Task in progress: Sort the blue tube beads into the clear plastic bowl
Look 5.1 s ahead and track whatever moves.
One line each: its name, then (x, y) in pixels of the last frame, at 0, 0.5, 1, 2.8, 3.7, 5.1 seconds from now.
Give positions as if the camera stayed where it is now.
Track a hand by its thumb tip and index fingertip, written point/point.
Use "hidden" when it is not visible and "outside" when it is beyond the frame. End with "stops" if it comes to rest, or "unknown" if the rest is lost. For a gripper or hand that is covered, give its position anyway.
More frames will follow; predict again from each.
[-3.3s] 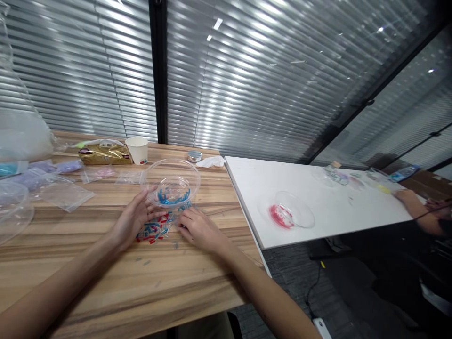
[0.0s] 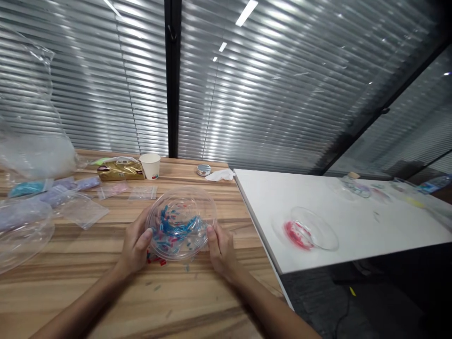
clear plastic bowl with blue beads: (181, 222) (178, 224) (186, 223) (195, 218) (199, 210) (204, 207)
left hand: (154, 225)/(164, 207) (147, 227)/(158, 200) (163, 234)/(166, 204) unknown
right hand: (210, 228)/(206, 241) (204, 232)/(203, 239) (218, 229)/(215, 242) (223, 217)/(222, 238) (221, 216)/(218, 234) (225, 214)/(224, 231)

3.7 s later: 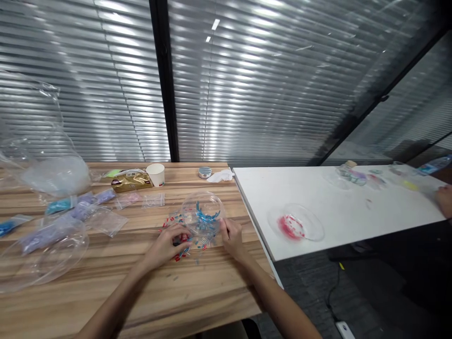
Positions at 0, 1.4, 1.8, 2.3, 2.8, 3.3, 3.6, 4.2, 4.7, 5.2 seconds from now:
clear plastic bowl with blue beads: (203, 216) (207, 212) (208, 213) (204, 216) (204, 216) (204, 214) (204, 215) (213, 208) (214, 206) (210, 208)
left hand: (191, 242)/(192, 238) (194, 243)/(196, 239) (190, 240)/(194, 234) (194, 244)/(198, 242) (194, 244)/(199, 241) (191, 241)/(194, 241) (188, 235)/(193, 239) (181, 230)/(189, 225) (187, 235)/(192, 226) (182, 243)/(183, 246)
right hand: (221, 220)/(221, 234) (225, 218)/(225, 231) (227, 219)/(226, 232) (224, 222)/(223, 235) (224, 222)/(224, 234) (223, 220)/(222, 233) (224, 222)/(224, 236) (231, 216)/(231, 230) (233, 213)/(230, 228) (227, 217)/(228, 230)

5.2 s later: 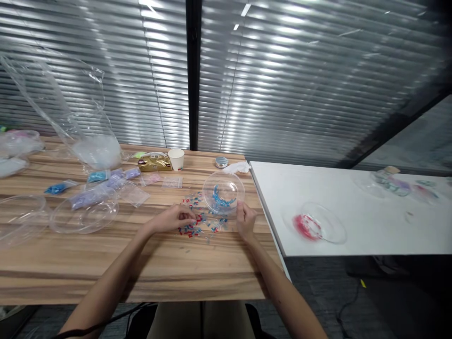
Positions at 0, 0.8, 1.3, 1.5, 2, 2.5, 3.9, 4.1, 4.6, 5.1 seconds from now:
clear plastic bowl with blue beads: (224, 193) (217, 196) (219, 194) (222, 193) (220, 195) (217, 196) (214, 197) (214, 197) (212, 197) (210, 197)
left hand: (196, 220)/(196, 224) (182, 235)/(185, 233) (184, 224)/(187, 225) (186, 226)/(190, 225) (185, 230)/(188, 228) (185, 228)/(189, 228) (185, 230)/(190, 230) stops
right hand: (240, 202)/(240, 216) (233, 205)/(233, 218) (236, 202)/(236, 216) (238, 199)/(236, 214) (235, 202)/(237, 216) (232, 203)/(234, 217) (229, 204)/(230, 217) stops

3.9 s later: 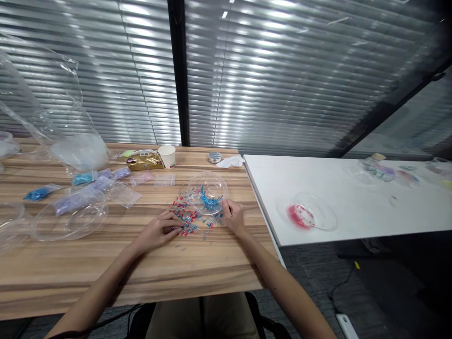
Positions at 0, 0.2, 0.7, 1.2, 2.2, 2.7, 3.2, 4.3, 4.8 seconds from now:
clear plastic bowl with blue beads: (208, 194) (208, 194) (206, 194) (204, 194) (202, 195) (201, 196) (198, 195) stops
right hand: (223, 200)/(225, 213) (223, 200)/(225, 213) (223, 201)/(224, 213) (222, 201)/(222, 213) (220, 201)/(219, 212) (218, 201)/(219, 213) (215, 203)/(217, 214) (213, 204)/(214, 214) (212, 206)/(213, 214)

